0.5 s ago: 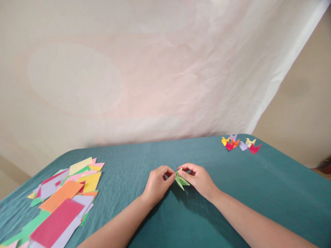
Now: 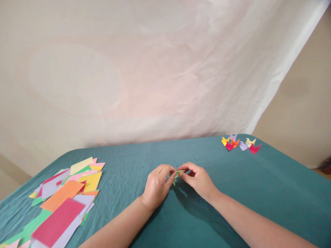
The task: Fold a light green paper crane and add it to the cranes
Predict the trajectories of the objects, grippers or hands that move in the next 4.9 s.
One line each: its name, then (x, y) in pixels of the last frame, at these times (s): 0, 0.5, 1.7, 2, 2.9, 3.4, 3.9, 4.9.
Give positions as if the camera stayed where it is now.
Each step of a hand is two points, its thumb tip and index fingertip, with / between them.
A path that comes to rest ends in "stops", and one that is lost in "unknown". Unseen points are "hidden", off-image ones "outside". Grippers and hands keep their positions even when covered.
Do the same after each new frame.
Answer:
light green folded origami paper: (177, 176) (176, 178) (171, 167) (173, 170) (177, 169) stops
left hand: (175, 174)/(177, 175) (174, 173)/(176, 174) (170, 167)/(166, 167) (173, 169)/(168, 167) (178, 173)/(175, 171) (178, 173)/(174, 167) (177, 170)/(176, 172) (176, 172)/(178, 172)

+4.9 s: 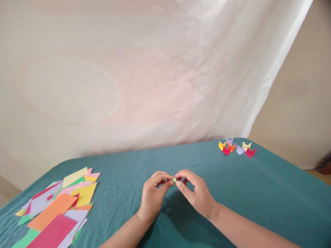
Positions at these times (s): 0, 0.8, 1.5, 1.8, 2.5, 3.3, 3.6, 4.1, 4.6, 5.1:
light green folded origami paper: (175, 180) (174, 182) (175, 181) (176, 182) (176, 185) (177, 188) (177, 188) (175, 184) (175, 181) (175, 181)

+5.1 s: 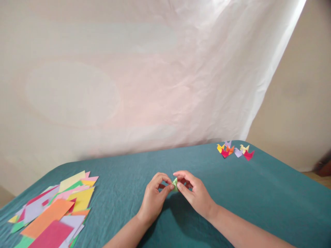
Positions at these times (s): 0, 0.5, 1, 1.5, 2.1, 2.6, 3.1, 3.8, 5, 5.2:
light green folded origami paper: (175, 185) (176, 188) (174, 189) (175, 191) (176, 191) (175, 188) (173, 187) (175, 191) (176, 195) (176, 193)
left hand: (173, 185)/(172, 186) (173, 184)/(174, 187) (172, 183)/(173, 187) (173, 184)/(173, 189) (174, 184)/(174, 187) (171, 182)/(172, 185) (170, 181)/(171, 185) (172, 185)/(173, 188) (176, 186)/(175, 192) (178, 190)/(175, 192)
right hand: (178, 184)/(174, 177) (178, 187)/(174, 185) (178, 185)/(174, 185) (178, 184)/(174, 186) (177, 183)/(175, 185) (176, 184)/(176, 176) (174, 184)/(174, 185) (176, 186)/(175, 188) stops

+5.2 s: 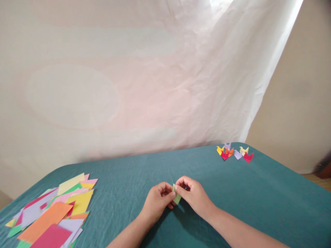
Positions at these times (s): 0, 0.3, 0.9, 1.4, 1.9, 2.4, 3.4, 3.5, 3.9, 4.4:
light green folded origami paper: (176, 196) (175, 196) (176, 191) (174, 187) (175, 189) (172, 188) (173, 193) (173, 194) (171, 188) (170, 190)
left hand: (178, 192)/(176, 195) (174, 193)/(176, 196) (177, 190)/(177, 196) (175, 188)/(173, 197) (175, 188)/(175, 195) (171, 187)/(170, 191) (171, 186)/(172, 188) (171, 185)/(172, 188) (168, 183)/(171, 182) (168, 183)/(167, 184)
right hand: (177, 187)/(176, 189) (176, 188)/(177, 191) (178, 183)/(179, 188) (177, 186)/(179, 193) (177, 184)/(179, 191) (172, 192)/(177, 201) (176, 187)/(174, 187) (176, 187)/(174, 187) (176, 185)/(174, 183) (175, 190)/(173, 186)

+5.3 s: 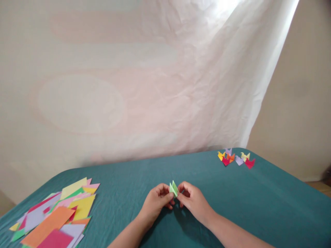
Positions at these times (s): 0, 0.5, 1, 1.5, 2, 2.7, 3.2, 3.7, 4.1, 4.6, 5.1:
light green folded origami paper: (174, 189) (174, 193) (176, 195) (177, 197) (173, 190) (175, 193) (174, 192) (175, 194) (176, 197) (175, 194) (175, 194)
left hand: (175, 193)/(172, 193) (177, 194)/(177, 199) (178, 197)/(177, 204) (178, 200)/(176, 206) (176, 195)/(173, 202) (172, 188)/(174, 190) (172, 189)/(174, 187) (174, 191)/(175, 187) (175, 192)/(175, 193) (175, 190)/(173, 191) (176, 192)/(174, 198)
right hand: (175, 192)/(177, 195) (174, 194)/(178, 194) (175, 194)/(177, 197) (178, 189)/(178, 195) (176, 192)/(178, 198) (179, 190)/(175, 192) (179, 190)/(174, 186) (178, 191)/(174, 186) (176, 191)/(175, 192) (176, 190)/(178, 193) (175, 191)/(177, 195)

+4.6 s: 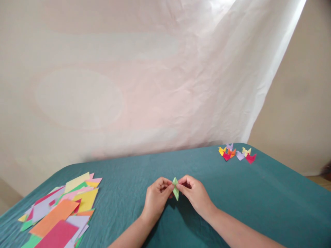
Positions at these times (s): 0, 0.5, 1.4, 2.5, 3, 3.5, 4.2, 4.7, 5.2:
light green folded origami paper: (176, 189) (175, 188) (174, 193) (170, 189) (167, 186) (178, 184) (174, 188) stops
left hand: (176, 185)/(173, 186) (176, 187)/(175, 192) (175, 186)/(174, 191) (171, 183)/(170, 187) (166, 179)/(165, 184) (173, 183)/(171, 186) (172, 186)/(167, 179) (173, 186)/(174, 185) (172, 186)/(174, 184)
right hand: (176, 185)/(179, 188) (176, 186)/(177, 190) (173, 192)/(176, 199) (175, 193)/(174, 201) (175, 194)/(173, 201) (178, 186)/(179, 190) (181, 189)/(173, 191) (179, 185)/(174, 184) (178, 187)/(174, 186)

